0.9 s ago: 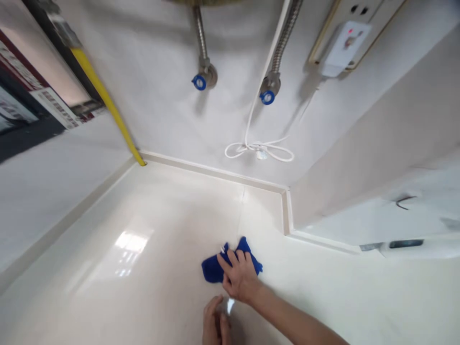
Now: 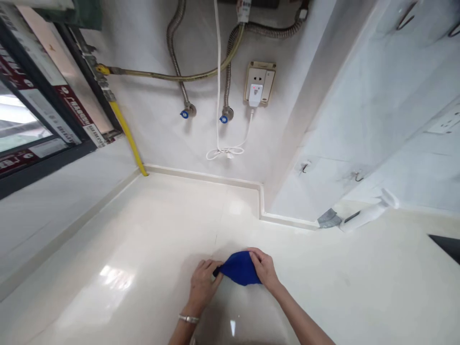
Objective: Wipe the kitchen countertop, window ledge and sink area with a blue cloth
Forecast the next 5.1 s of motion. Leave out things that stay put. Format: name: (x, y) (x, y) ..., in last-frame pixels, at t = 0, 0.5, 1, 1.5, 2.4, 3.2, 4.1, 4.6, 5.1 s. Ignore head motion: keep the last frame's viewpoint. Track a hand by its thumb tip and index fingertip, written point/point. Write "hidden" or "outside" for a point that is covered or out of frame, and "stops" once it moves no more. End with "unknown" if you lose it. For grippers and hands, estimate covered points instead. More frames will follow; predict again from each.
blue cloth: (239, 268) (230, 258) (234, 288) (238, 294) (235, 255) (237, 262) (223, 212) (222, 262) (223, 244)
left hand: (218, 270)/(223, 264) (215, 236)/(211, 237) (219, 284)/(220, 266) (228, 256)/(226, 251) (210, 273)/(214, 268) (215, 262)/(212, 246) (187, 213)/(193, 203) (186, 298)/(195, 296) (201, 235)/(201, 223)
right hand: (250, 251)/(244, 253) (252, 238)/(247, 236) (250, 266)/(253, 276) (247, 275)/(254, 290) (256, 258)/(252, 252) (263, 256)/(259, 254) (263, 216)/(254, 211) (255, 289)/(246, 289) (257, 234)/(255, 226)

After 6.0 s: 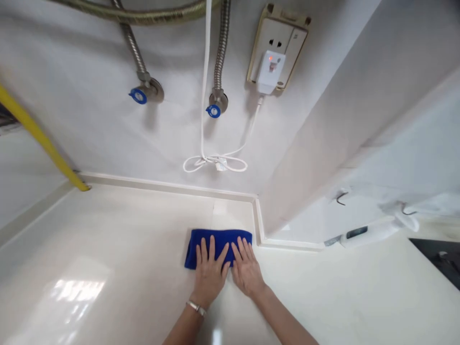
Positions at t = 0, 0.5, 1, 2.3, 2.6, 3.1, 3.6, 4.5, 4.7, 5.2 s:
blue cloth: (218, 247) (226, 204) (235, 259) (280, 268) (289, 325) (321, 340) (329, 273) (331, 267) (329, 262) (320, 244)
left hand: (224, 260)/(228, 243) (233, 214)/(233, 203) (238, 272)/(245, 255) (280, 285)/(289, 272) outside/(305, 335) outside (334, 293)/(343, 280) (349, 300)/(341, 270) (348, 293)/(340, 263) (337, 270)/(330, 244)
right hand: (234, 261)/(232, 243) (235, 218)/(237, 205) (251, 280)/(246, 257) (289, 298)/(287, 269) outside/(303, 331) outside (342, 298)/(341, 275) (336, 269)/(328, 253) (330, 260)/(322, 245) (315, 233)/(311, 227)

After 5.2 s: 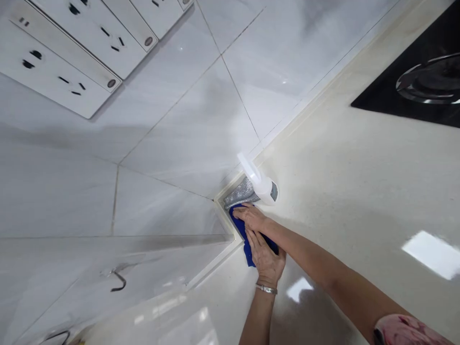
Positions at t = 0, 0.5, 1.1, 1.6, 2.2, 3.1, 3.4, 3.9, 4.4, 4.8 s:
blue cloth: (249, 235) (237, 226) (257, 243) (249, 236) (276, 300) (225, 285) (201, 320) (229, 313) (340, 314) (286, 299)
right hand: (245, 223)/(236, 222) (234, 209)/(227, 209) (250, 226)/(239, 226) (242, 218)/(230, 215) (268, 279)/(253, 266) (232, 278)/(231, 255) (206, 317)/(202, 286) (240, 315)/(235, 286) (370, 332)/(362, 298) (301, 301)/(298, 273)

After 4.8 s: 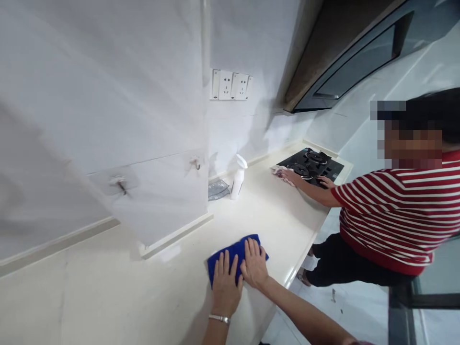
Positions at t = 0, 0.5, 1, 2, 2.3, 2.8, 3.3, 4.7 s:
blue cloth: (236, 258) (136, 301) (188, 318) (237, 212) (240, 236) (210, 314) (132, 301) (262, 331)
left hand: (237, 274)/(238, 255) (140, 318)/(134, 299) (191, 341)/(192, 314) (239, 224)/(238, 213) (245, 251)/(243, 235) (218, 341)/(215, 310) (131, 334)/(126, 310) outside/(264, 324)
right hand: (244, 261)/(245, 240) (147, 297)/(151, 265) (201, 339)/(198, 299) (242, 221)/(245, 207) (248, 247)/(249, 228) (229, 322)/(216, 290) (143, 310)/(146, 273) (282, 338)/(267, 312)

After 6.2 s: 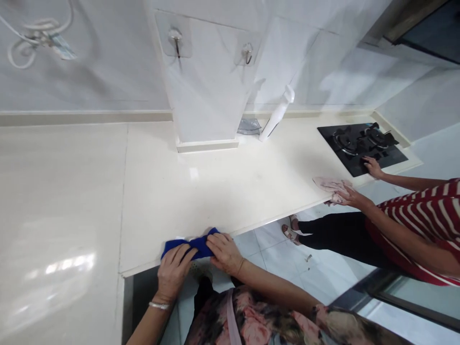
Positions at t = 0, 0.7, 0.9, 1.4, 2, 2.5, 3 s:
blue cloth: (194, 246) (280, 209) (290, 205) (273, 211) (295, 205) (293, 208) (202, 247)
left hand: (192, 256)/(196, 249) (276, 217)/(283, 213) (287, 212)/(293, 209) (268, 220)/(277, 214) (290, 211)/(298, 207) (289, 216)/(293, 212) (201, 257)/(204, 249)
right hand: (211, 256)/(204, 243) (291, 218)/(286, 206) (299, 213)/(296, 201) (283, 222)/(280, 208) (305, 211)/(301, 201) (299, 216)/(297, 203) (219, 251)/(207, 241)

